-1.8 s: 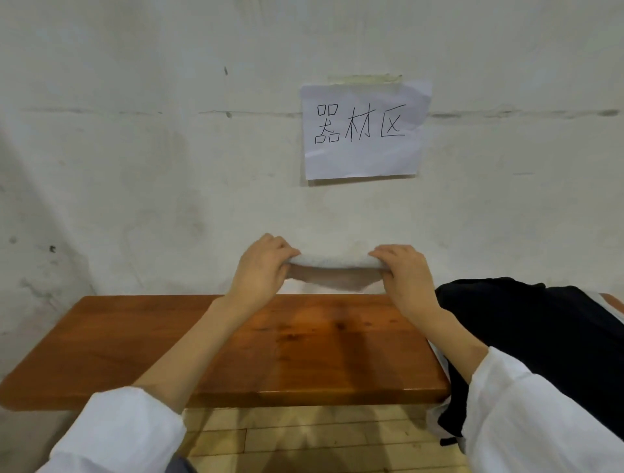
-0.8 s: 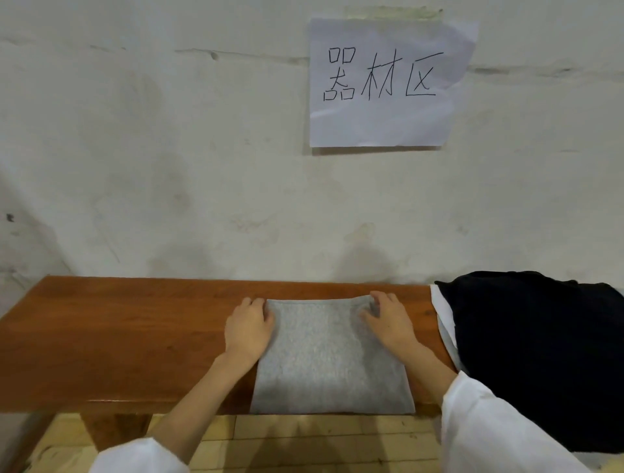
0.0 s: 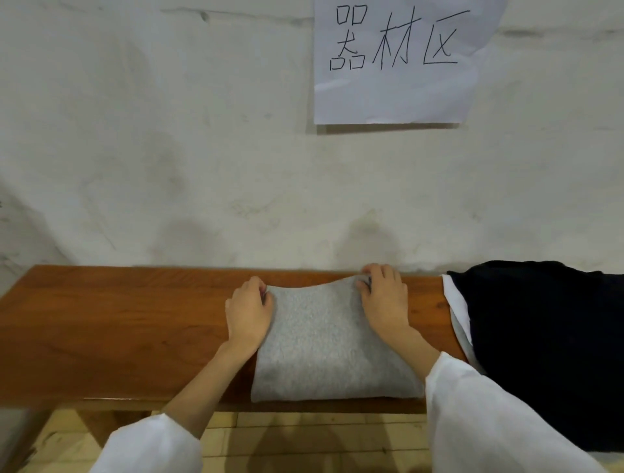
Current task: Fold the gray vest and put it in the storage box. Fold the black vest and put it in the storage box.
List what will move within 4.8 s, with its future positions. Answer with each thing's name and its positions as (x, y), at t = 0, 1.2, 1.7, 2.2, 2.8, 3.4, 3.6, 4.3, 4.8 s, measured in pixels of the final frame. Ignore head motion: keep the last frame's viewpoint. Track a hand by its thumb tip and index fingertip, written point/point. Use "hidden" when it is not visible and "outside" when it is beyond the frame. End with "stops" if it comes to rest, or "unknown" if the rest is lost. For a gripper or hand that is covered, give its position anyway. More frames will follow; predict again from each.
gray vest: (325, 343) (349, 356) outside outside outside outside outside outside outside
left hand: (268, 292)/(266, 295) (311, 356)/(297, 329) (571, 464)/outside outside outside outside outside outside outside
right hand: (361, 280)/(365, 271) (403, 356)/(411, 334) outside outside outside outside outside outside outside

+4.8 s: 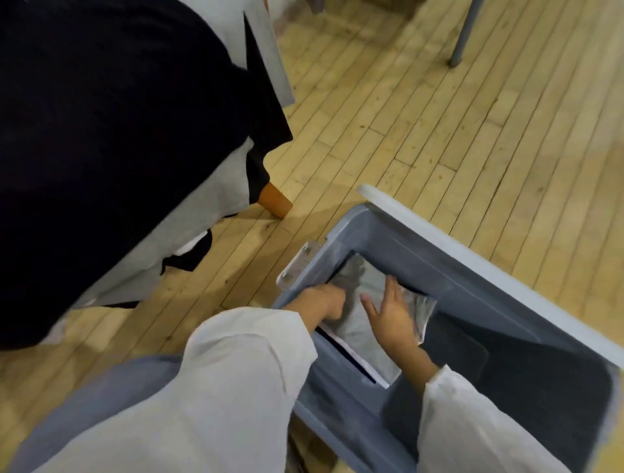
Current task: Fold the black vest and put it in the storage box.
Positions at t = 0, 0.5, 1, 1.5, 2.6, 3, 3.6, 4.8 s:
gray vest: (366, 317) (323, 416) hidden hidden hidden hidden hidden hidden
black vest: (107, 146) (107, 146) (158, 134) (168, 137) outside (27, 301) outside outside
left hand: (333, 308)/(335, 301) (170, 246)/(185, 194) outside outside outside outside outside outside
right hand: (362, 293)/(392, 272) (185, 226)/(202, 198) outside outside outside outside outside outside

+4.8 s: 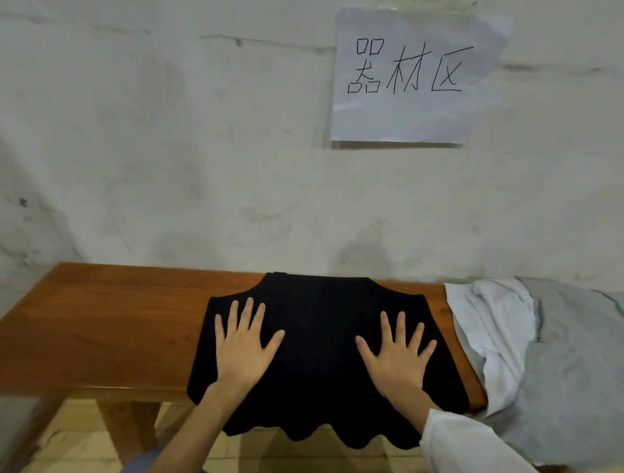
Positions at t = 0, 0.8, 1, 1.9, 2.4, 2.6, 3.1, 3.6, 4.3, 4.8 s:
black vest: (322, 356) (323, 363) (323, 363) (320, 354) (333, 396) (335, 386) (329, 370) (334, 358) (326, 343) (328, 343)
left hand: (283, 327)/(260, 298) (249, 424)/(258, 438) (227, 460)/(225, 448) (229, 450)/(223, 456) (241, 426)/(235, 423) (197, 364)/(206, 360) (175, 353)/(178, 356) (174, 294)/(181, 289) (220, 298)/(211, 282) (275, 337)/(252, 311)
right hand: (360, 335)/(387, 310) (398, 440)/(395, 454) (416, 453)/(426, 458) (427, 452)/(430, 464) (440, 444)/(453, 448) (473, 386)/(477, 393) (484, 363)/(481, 375) (491, 309)/(483, 324) (429, 305)/(438, 292) (386, 343)/(402, 324)

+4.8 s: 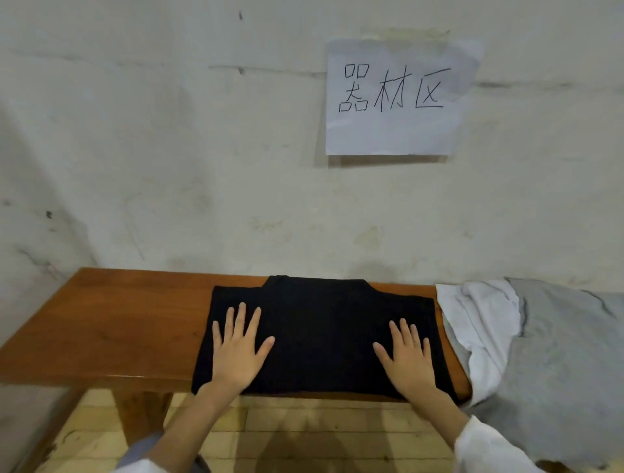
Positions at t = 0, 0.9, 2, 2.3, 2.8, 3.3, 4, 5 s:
black vest: (324, 338) (324, 344) (334, 359) (340, 372) (335, 358) (326, 331) (344, 344) (338, 357)
left hand: (274, 330)/(254, 309) (223, 376)/(225, 392) (166, 362)/(158, 376) (163, 351)/(153, 372) (197, 305)/(201, 302) (304, 304)/(304, 293) (334, 330)/(336, 320) (338, 361)/(339, 324)
right hand: (377, 337)/(393, 321) (410, 383)/(408, 393) (507, 368)/(490, 365) (548, 370)/(524, 375) (494, 316)/(470, 319) (353, 315)/(370, 301) (355, 331)/(371, 307) (367, 355)/(367, 321)

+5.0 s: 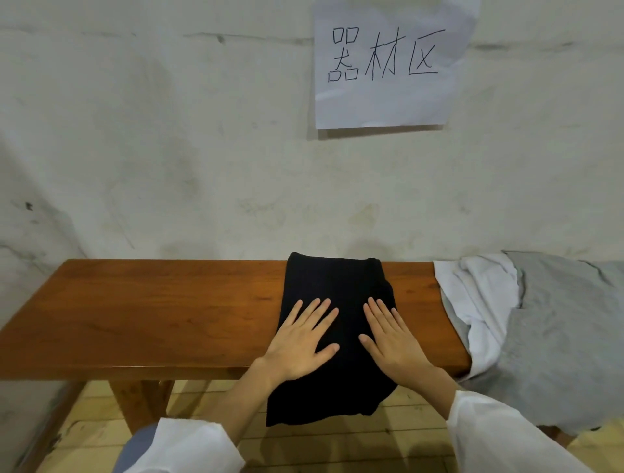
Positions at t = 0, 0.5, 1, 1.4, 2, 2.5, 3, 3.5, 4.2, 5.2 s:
black vest: (336, 336) (329, 343) (339, 362) (351, 374) (337, 291) (330, 317) (328, 319) (335, 301) (333, 306) (350, 310)
left hand: (337, 341)/(336, 304) (324, 367)/(323, 324) (292, 358)/(313, 351) (290, 287)/(300, 294) (283, 294)/(299, 291) (281, 313)/(287, 302) (280, 280)/(275, 276) (292, 249)/(292, 234) (334, 295)/(318, 274) (303, 325)/(315, 297)
right hand: (366, 333)/(365, 299) (360, 368)/(361, 321) (374, 365)/(363, 359) (386, 306)/(386, 310) (370, 310)/(357, 300) (369, 309)/(364, 307) (355, 284)/(368, 286) (376, 260)/(382, 266) (343, 288)/(364, 269) (399, 329)/(391, 304)

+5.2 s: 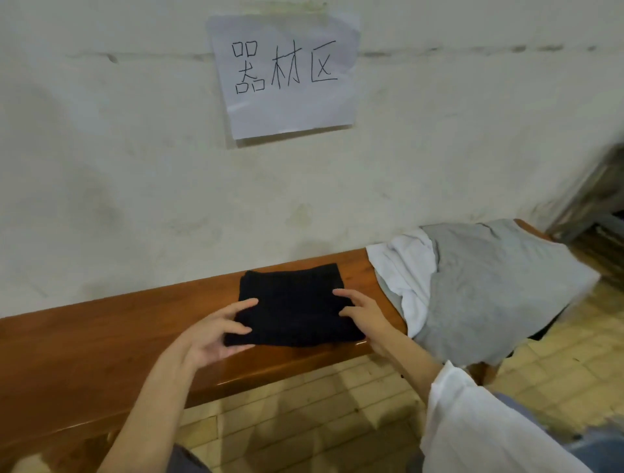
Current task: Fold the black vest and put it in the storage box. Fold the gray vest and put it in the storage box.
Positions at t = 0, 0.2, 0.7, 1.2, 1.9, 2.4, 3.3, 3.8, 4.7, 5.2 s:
black vest: (294, 307) (333, 311) outside outside outside outside outside outside hidden hidden
gray vest: (492, 288) (492, 288) (492, 288) (492, 288) (492, 288) (492, 288) (492, 288) (492, 288) (492, 284) (504, 281)
left hand: (253, 333)/(260, 303) (292, 316)/(305, 284) (550, 377)/(570, 345) outside outside outside outside (613, 448)/(602, 447) (426, 289)/(429, 290) (422, 253)/(446, 275)
right hand: (343, 314)/(333, 293) (374, 309)/(365, 288) outside outside outside outside outside outside/(612, 450) (437, 274)/(442, 277) (470, 272)/(468, 275)

